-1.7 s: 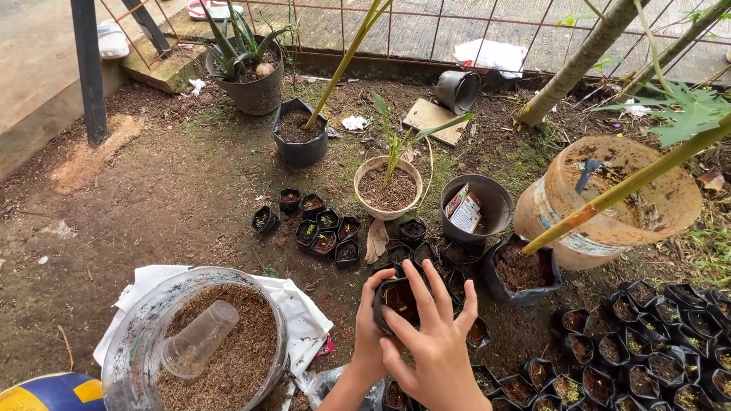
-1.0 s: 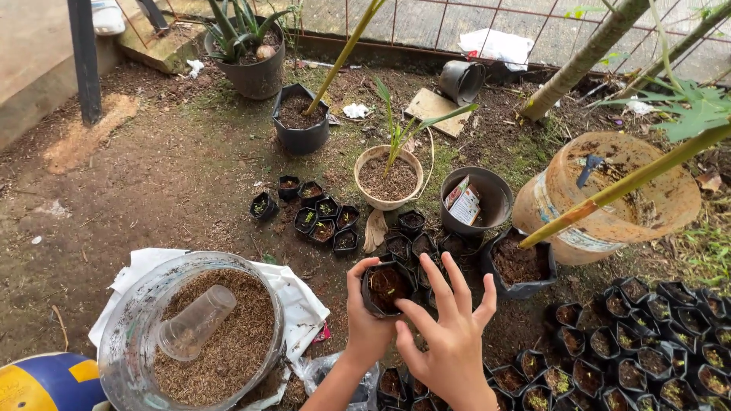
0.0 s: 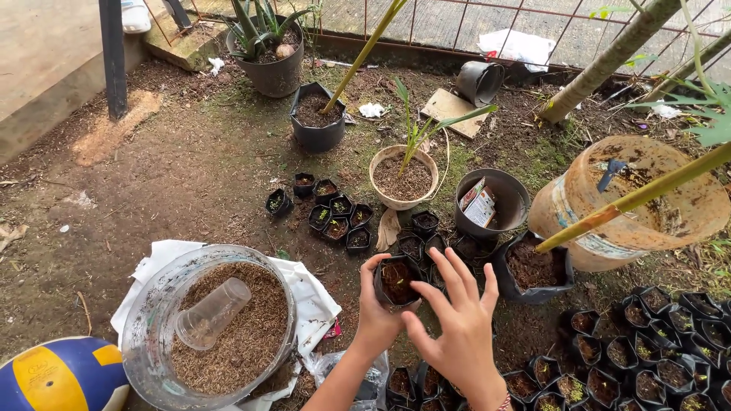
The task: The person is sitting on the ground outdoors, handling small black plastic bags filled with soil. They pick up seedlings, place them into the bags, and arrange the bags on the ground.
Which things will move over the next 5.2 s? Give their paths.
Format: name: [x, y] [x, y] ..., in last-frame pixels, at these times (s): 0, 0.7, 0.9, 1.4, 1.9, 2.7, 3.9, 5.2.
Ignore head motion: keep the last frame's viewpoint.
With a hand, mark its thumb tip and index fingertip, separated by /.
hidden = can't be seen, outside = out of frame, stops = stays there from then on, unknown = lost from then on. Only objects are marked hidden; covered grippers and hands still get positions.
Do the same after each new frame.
small black seedling bag with reddish soil: [397, 281] [392, 269] [362, 241] [281, 218] [283, 220] [294, 226] [305, 208] [305, 208]
left hand: [418, 308]/[389, 257] [410, 287]/[381, 254] [382, 247]/[352, 231] [297, 210]/[270, 216] [299, 213]/[274, 219] [303, 220]/[279, 224] [286, 228]/[286, 226] [435, 270]/[432, 280]
right hand: [407, 316]/[411, 290] [413, 282]/[419, 271] [431, 281]/[434, 267] [439, 331]/[443, 315] [437, 344]/[442, 325] [417, 324]/[417, 307] [328, 256]/[325, 239] [446, 295]/[454, 306]

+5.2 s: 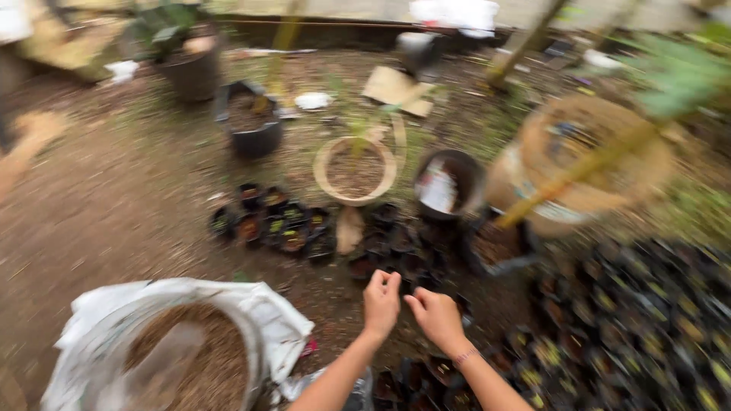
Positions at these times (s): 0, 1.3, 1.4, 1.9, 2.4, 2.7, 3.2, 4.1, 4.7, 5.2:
small black seedling bag with thin sprout: hidden [577, 338] [577, 338] [570, 349] [598, 349] [578, 364] [595, 379] [591, 377] [576, 370] [567, 375]
left hand: [394, 276]/[393, 287] [497, 322]/[486, 321] [496, 325]/[485, 327] [523, 315]/[515, 319] [596, 383]/[576, 339] [594, 410]/[597, 345] [578, 405]/[596, 346] [574, 401]/[588, 347] [570, 399]/[582, 346] [569, 409]/[581, 358]
right hand: [410, 300]/[420, 310] [584, 368]/[576, 360] [582, 365]/[574, 358] [580, 351]/[571, 331] [614, 357]/[593, 329] [614, 385]/[589, 345] outside/[606, 402] outside outside/[612, 384] outside/[605, 387]

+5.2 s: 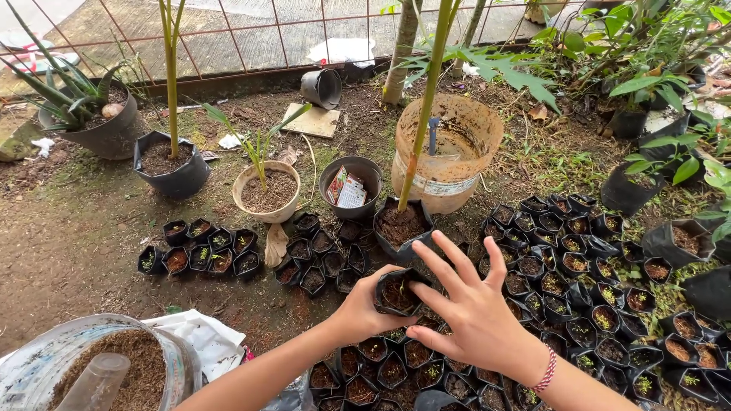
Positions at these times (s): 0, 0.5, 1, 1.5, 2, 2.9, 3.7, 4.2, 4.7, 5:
small black seedling bag with thin sprout: [399, 293] [401, 291] [400, 289] [388, 286] [330, 280] [219, 249] [308, 229] [379, 264] [332, 285] [313, 307]
left hand: [410, 323]/[414, 280] [404, 318]/[409, 273] [405, 319]/[409, 276] [399, 320]/[404, 277] [350, 295]/[326, 267] [240, 245]/[206, 248] [326, 244]/[300, 225] [388, 284]/[374, 259] [344, 315]/[332, 272] [325, 335]/[318, 292]
right hand: [408, 329]/[414, 290] [409, 333]/[420, 315] [405, 337]/[415, 311] [400, 322]/[396, 280] [382, 284]/[385, 286] [323, 288]/[322, 281] [354, 252]/[346, 230] [389, 293]/[391, 248] [333, 314]/[340, 285] [300, 352]/[319, 324]

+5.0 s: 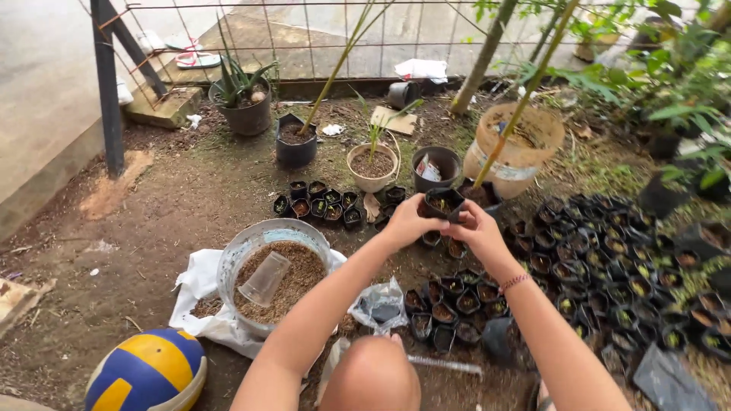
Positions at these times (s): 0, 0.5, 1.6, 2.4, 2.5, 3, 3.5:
small black seedling bag with thin sprout: [442, 205] [439, 215] [346, 176] [330, 224] [328, 228] [324, 223] [321, 220]
left hand: [448, 226]/[437, 205] [439, 236]/[429, 222] [301, 190]/[296, 185] [294, 185]/[289, 187] [289, 183]/[285, 184] [288, 192]/[282, 189] [256, 183]/[249, 182]
right hand: [438, 227]/[448, 214] [431, 240]/[440, 220] [337, 197]/[349, 170] [332, 236]/[334, 217] [331, 239]/[333, 222] [329, 234]/[330, 216] [330, 235]/[330, 210]

